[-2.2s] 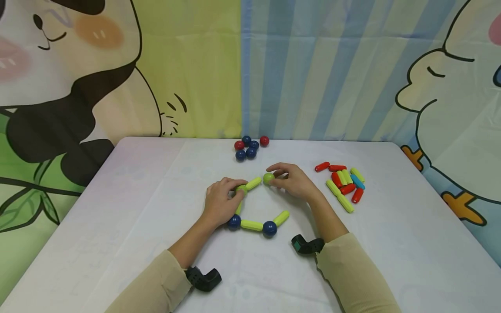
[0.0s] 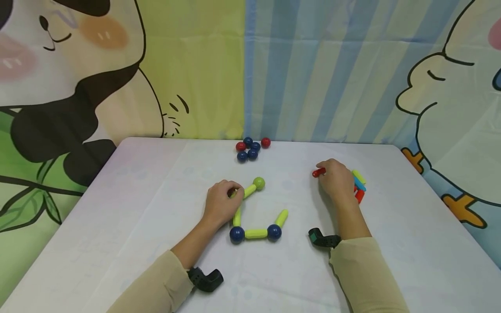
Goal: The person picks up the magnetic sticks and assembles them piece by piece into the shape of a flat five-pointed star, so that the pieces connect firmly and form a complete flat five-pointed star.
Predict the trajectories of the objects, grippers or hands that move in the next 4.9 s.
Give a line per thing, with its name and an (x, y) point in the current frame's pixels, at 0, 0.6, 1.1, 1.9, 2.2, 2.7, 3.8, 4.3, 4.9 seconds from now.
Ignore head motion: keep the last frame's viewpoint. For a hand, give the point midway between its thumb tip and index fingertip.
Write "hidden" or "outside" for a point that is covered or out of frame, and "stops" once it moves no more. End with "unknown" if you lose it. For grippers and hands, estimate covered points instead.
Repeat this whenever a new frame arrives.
magnetic stick and ball assembly: (255, 217) (259, 226) (259, 226) (258, 224) (258, 224) (258, 223) (259, 219) (264, 222) (265, 221)
green magnetic ball: (259, 183) (255, 189) (255, 189) (253, 188) (253, 188) (253, 188) (250, 187) (244, 196) (242, 196)
red magnetic stick: (319, 172) (310, 170) (299, 170) (272, 185) (268, 187) (267, 188) (265, 188) (259, 192) (255, 190)
right hand: (318, 172) (307, 172) (295, 172) (269, 188) (265, 189) (265, 190) (276, 212) (276, 202) (272, 170)

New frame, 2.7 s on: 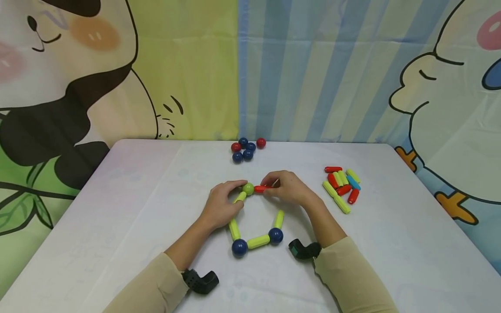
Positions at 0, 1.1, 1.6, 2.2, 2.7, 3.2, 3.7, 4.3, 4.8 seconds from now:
green magnetic ball: (248, 189) (245, 187) (240, 196) stops
red magnetic stick: (262, 189) (260, 188) (255, 192) (251, 191) stops
red magnetic ball: (261, 143) (261, 143) (261, 143) (261, 143) (261, 143) (260, 142) (262, 145) (266, 139) (268, 153)
right hand: (261, 190) (271, 212) (271, 202) (267, 170) (266, 146) (258, 141) (258, 146) (264, 139) (266, 155)

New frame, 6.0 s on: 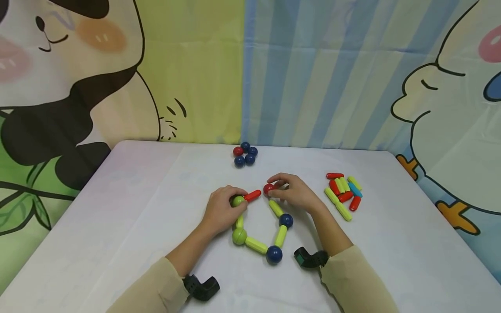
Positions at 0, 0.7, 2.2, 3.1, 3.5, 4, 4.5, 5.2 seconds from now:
magnetic stick and ball assembly: (261, 225) (261, 222) (263, 220) (266, 215) (266, 211) stops
green magnetic ball: (238, 202) (238, 201) (241, 199) (248, 191) stops
red magnetic stick: (253, 196) (252, 196) (256, 196) (264, 192) (263, 188) stops
red magnetic ball: (268, 189) (266, 190) (270, 192) (279, 191) (278, 187) stops
right hand: (266, 188) (270, 198) (269, 197) (277, 195) (276, 191) (289, 191) (326, 194) (338, 205)

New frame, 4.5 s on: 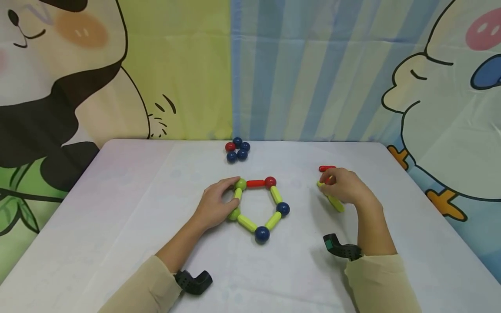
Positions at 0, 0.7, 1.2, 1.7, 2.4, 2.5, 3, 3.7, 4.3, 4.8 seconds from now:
lime green magnetic stick: (337, 204) (338, 204) (329, 183) (292, 185) (286, 186) stops
lime green magnetic stick: (322, 186) (322, 186) (322, 186) hidden hidden hidden hidden (321, 186) (314, 182) (309, 184)
right hand: (318, 188) (331, 198) (318, 180) (288, 185) (282, 187) (283, 187) (297, 178) (318, 183) (310, 182) (307, 185)

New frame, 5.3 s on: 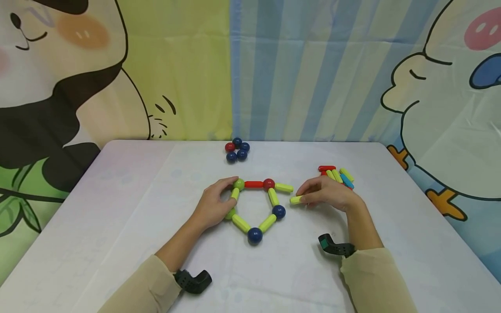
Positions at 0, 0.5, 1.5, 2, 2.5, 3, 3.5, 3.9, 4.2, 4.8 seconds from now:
lime green magnetic stick: (298, 200) (292, 205) (288, 201) (288, 202) hidden hidden hidden hidden hidden (288, 202)
dark blue magnetic ball: (242, 155) (242, 155) (242, 155) (242, 155) (242, 154) (248, 157) (252, 153) (259, 152) (267, 152) (281, 156)
right hand: (298, 199) (290, 203) (293, 176) (264, 145) (241, 152) (246, 156) (252, 152) (259, 150) (267, 150) (282, 155)

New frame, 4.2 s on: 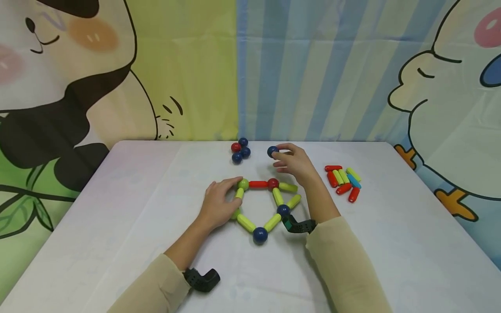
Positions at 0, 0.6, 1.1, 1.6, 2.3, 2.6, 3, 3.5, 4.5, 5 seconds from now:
magnetic stick and ball assembly: (260, 206) (260, 206) (261, 206) (260, 206) (263, 206) (263, 206) (266, 207) (269, 206) stops
green magnetic ball: (244, 184) (244, 184) (244, 184) (244, 184) (243, 184) (242, 185) (238, 193) (240, 202) (242, 217) (241, 217)
red magnetic stick: (259, 184) (259, 184) (258, 184) (258, 184) (258, 184) (257, 184) (252, 189) (250, 193) (249, 199) (249, 199)
red magnetic ball: (273, 183) (273, 183) (273, 183) (273, 183) (273, 184) (272, 184) (267, 184) (261, 184) (254, 188) (253, 189)
lime green magnetic stick: (286, 186) (289, 187) (288, 187) (289, 187) (289, 188) (288, 188) (281, 183) (275, 179) (264, 178) (262, 179)
lime green magnetic stick: hidden (294, 202) (294, 201) (295, 201) (294, 201) (294, 200) (292, 193) (287, 186) (278, 181) (276, 180)
dark blue magnetic ball: (273, 152) (288, 156) (303, 171) (305, 188) (303, 191) (303, 190) (296, 181) (287, 174) (272, 169) (269, 169)
right hand: (272, 150) (288, 155) (303, 169) (305, 186) (304, 191) (302, 189) (299, 186) (291, 193) (295, 214) (295, 210)

